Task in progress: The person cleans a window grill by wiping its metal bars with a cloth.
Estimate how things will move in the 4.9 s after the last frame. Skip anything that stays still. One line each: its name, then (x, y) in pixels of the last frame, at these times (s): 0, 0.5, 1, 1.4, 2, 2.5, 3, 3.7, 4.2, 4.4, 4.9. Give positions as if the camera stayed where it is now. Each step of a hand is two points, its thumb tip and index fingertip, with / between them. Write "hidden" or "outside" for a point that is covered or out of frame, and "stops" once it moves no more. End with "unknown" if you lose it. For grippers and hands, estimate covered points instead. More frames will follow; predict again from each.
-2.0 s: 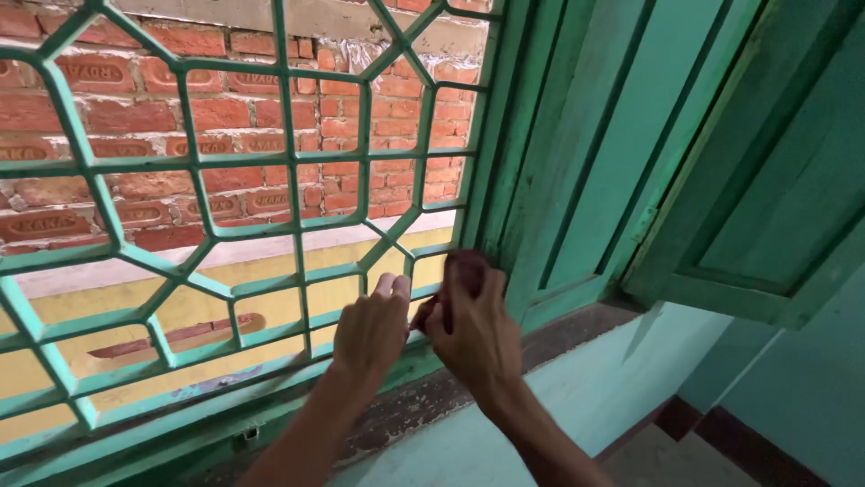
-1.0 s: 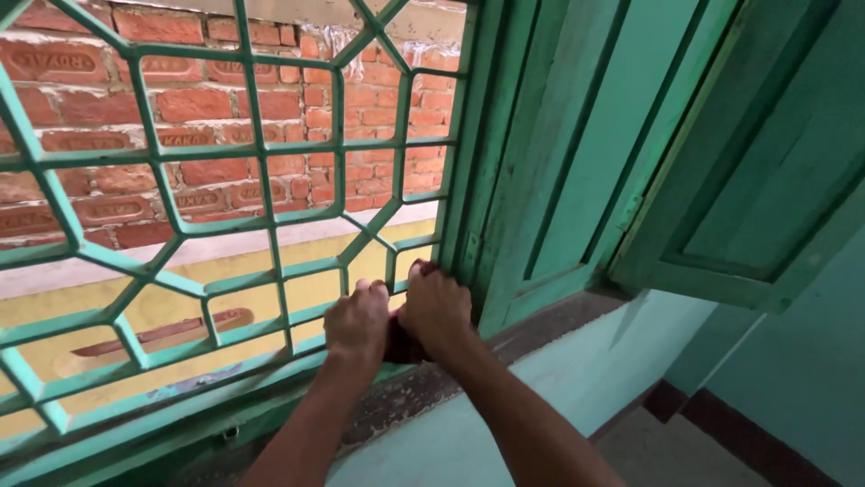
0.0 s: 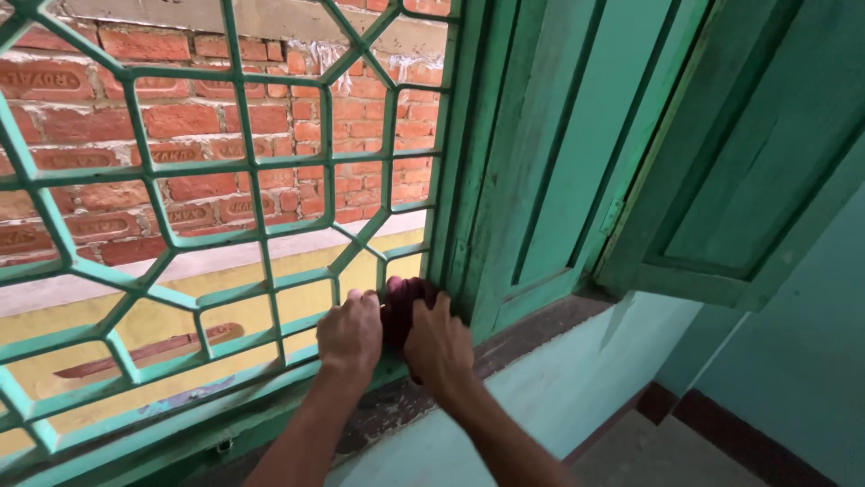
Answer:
dark maroon cloth: (400, 311) (396, 346) (378, 259) (376, 303) (362, 297) (364, 295) (389, 305) (409, 257) (410, 241) (413, 227) (409, 299)
left hand: (367, 311)/(367, 311) (363, 314)/(368, 299) (335, 273)/(337, 265) (332, 269)/(344, 264) (329, 273)/(341, 265) (336, 270)/(346, 261) (348, 267)/(348, 259) (349, 261)/(352, 251) (342, 258)/(346, 250) stops
right hand: (417, 327)/(420, 317) (396, 319)/(401, 310) (378, 283)/(379, 235) (379, 263)/(361, 246) (373, 266)/(370, 230) (378, 256)/(371, 243) (398, 270)/(391, 243) (420, 286)/(400, 245) (419, 266)/(420, 242) (394, 239)/(416, 235) (409, 254)/(409, 248)

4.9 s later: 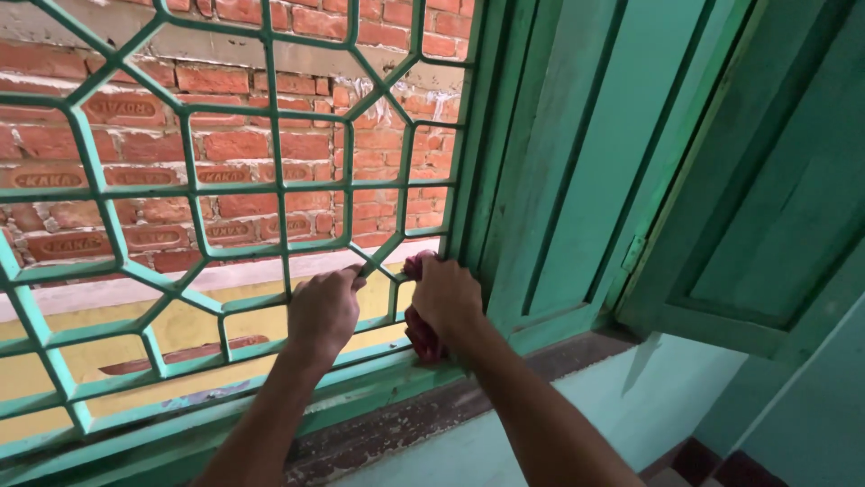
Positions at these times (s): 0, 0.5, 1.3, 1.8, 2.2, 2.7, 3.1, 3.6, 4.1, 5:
dark maroon cloth: (423, 322) (410, 371) (413, 291) (425, 297) (410, 308) (414, 258) (423, 275) (426, 269) stops
left hand: (359, 280)/(363, 272) (358, 282)/(363, 273) (354, 283)/(360, 274) (362, 287)/(360, 275) (397, 278)/(393, 267) (435, 280)/(402, 264) (435, 279)/(414, 274) (444, 246)/(447, 250) (403, 243)/(405, 241) (421, 245)/(420, 239)
right hand: (425, 278)/(427, 272) (411, 332)/(432, 307) (416, 285)/(413, 283) (428, 283)/(430, 277) (419, 345)/(412, 275) (427, 288)/(448, 272) (427, 315)/(427, 301) (456, 239)/(441, 211) (443, 222)/(442, 193) (431, 230)/(435, 221)

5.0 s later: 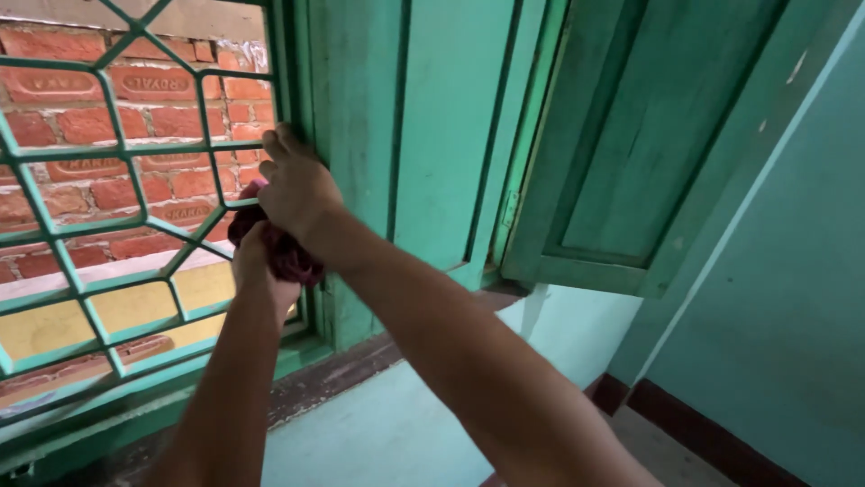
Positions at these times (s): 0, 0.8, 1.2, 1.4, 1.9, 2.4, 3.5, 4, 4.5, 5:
dark maroon cloth: (277, 246) (289, 264) (274, 250) (277, 262) (267, 255) (287, 266) (162, 266) (67, 357) (135, 273) (51, 326)
left hand: (273, 221)/(273, 215) (285, 233)/(292, 234) (256, 227)/(267, 211) (259, 242)/(273, 226) (237, 245)/(252, 219) (273, 247)/(286, 233) (78, 315)/(45, 265) outside outside outside/(6, 314)
right hand: (274, 203)/(283, 193) (282, 209)/(293, 204) (280, 211)/(290, 209) (284, 212)/(294, 204) (291, 208)/(299, 205) (289, 208)/(295, 202) (144, 270)/(192, 252) (68, 313)/(72, 290) (137, 319)/(125, 277) (35, 292)/(28, 289)

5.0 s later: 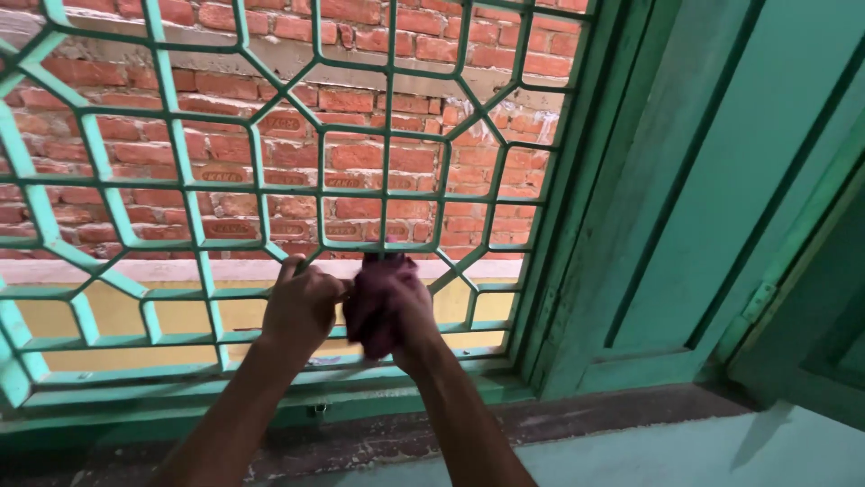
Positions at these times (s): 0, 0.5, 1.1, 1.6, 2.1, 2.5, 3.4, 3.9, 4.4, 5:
dark maroon cloth: (377, 306) (413, 296) (381, 323) (400, 342) (388, 363) (388, 358) (394, 353) (383, 334) (402, 302) (377, 347)
left hand: (336, 292)/(351, 289) (338, 292)/(339, 305) (328, 301)/(340, 306) (339, 299)/(350, 307) (347, 300)/(360, 309) (352, 300)/(360, 311) (372, 291)/(369, 299) (358, 290)/(366, 291) (381, 296)/(373, 294) (363, 293)/(372, 290)
right hand: (376, 278)/(369, 275) (409, 257)/(389, 248) (388, 305)/(382, 266) (408, 320)/(402, 294) (377, 315)/(394, 267) (394, 306)/(392, 280) (389, 295)/(386, 273) (402, 273)/(403, 272) (418, 320)/(400, 275) (396, 289)/(404, 279)

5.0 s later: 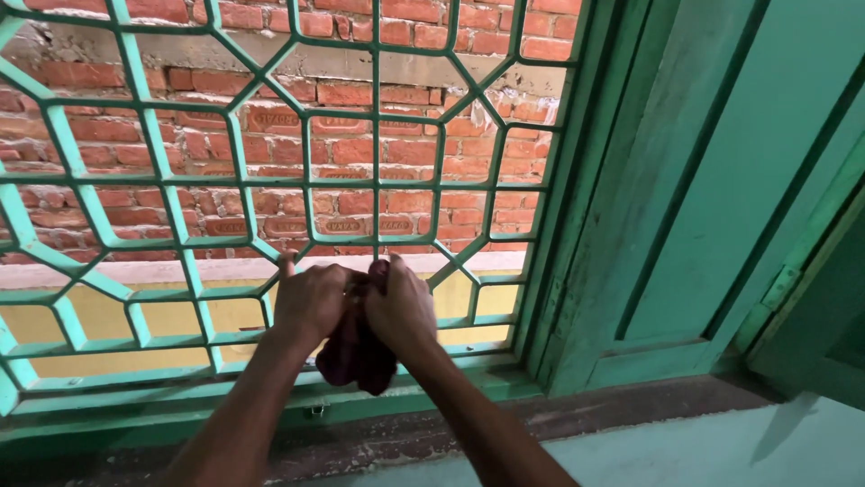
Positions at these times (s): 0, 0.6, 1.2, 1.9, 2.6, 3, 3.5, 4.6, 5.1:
dark maroon cloth: (359, 341) (419, 273) (363, 309) (447, 273) (411, 352) (369, 355) (415, 269) (358, 320) (421, 264)
left hand: (347, 287)/(357, 284) (357, 290)/(366, 290) (359, 303)/(355, 296) (362, 289)/(362, 287) (361, 289)/(361, 290) (354, 285)/(355, 296) (348, 289)/(348, 296) (343, 290)/(349, 300) (350, 294)/(351, 295)
right hand: (377, 282)/(387, 271) (440, 255)/(435, 241) (372, 270)/(370, 263) (438, 280)/(420, 252) (415, 326)/(404, 271) (383, 292)/(385, 261) (431, 302)/(401, 253) (386, 270)/(385, 276) (411, 239)/(402, 237)

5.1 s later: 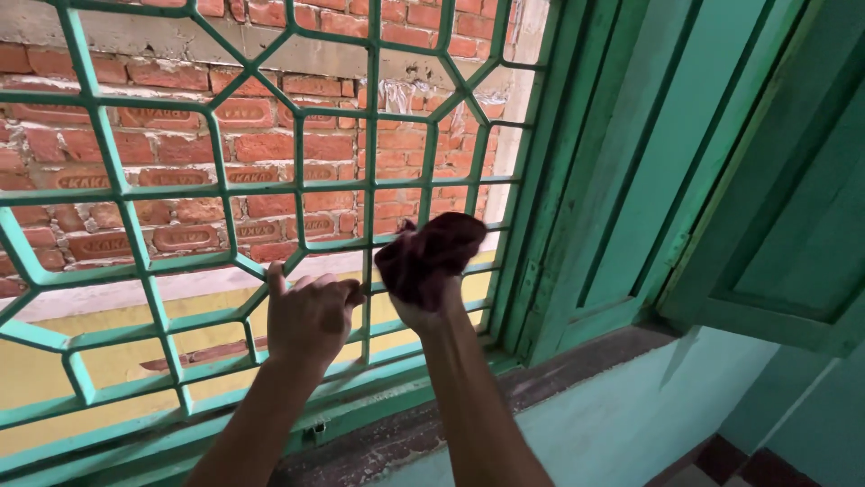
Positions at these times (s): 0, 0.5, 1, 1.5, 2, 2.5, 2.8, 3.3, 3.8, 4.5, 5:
dark maroon cloth: (428, 257) (445, 274) (379, 320) (376, 321) (371, 327) (413, 302) (361, 367) (357, 296) (329, 309) (345, 355) (365, 352)
left hand: (354, 294)/(352, 296) (358, 297)/(351, 297) (353, 298)/(355, 296) (349, 298)/(350, 306) (342, 298)/(344, 295) (356, 292)/(351, 289) (352, 291)/(356, 293) (295, 292)/(280, 262) (280, 296)/(267, 289) (270, 300)/(255, 294) (270, 301)/(258, 285)
right hand: (415, 234)/(409, 233) (437, 244)/(419, 232) (380, 281)/(379, 255) (373, 283)/(365, 256) (364, 296)/(355, 257) (412, 299)/(396, 258) (369, 304)/(378, 262) (360, 329)/(351, 273) (335, 331)/(317, 278) (330, 321)/(323, 292) (324, 313)/(312, 294)

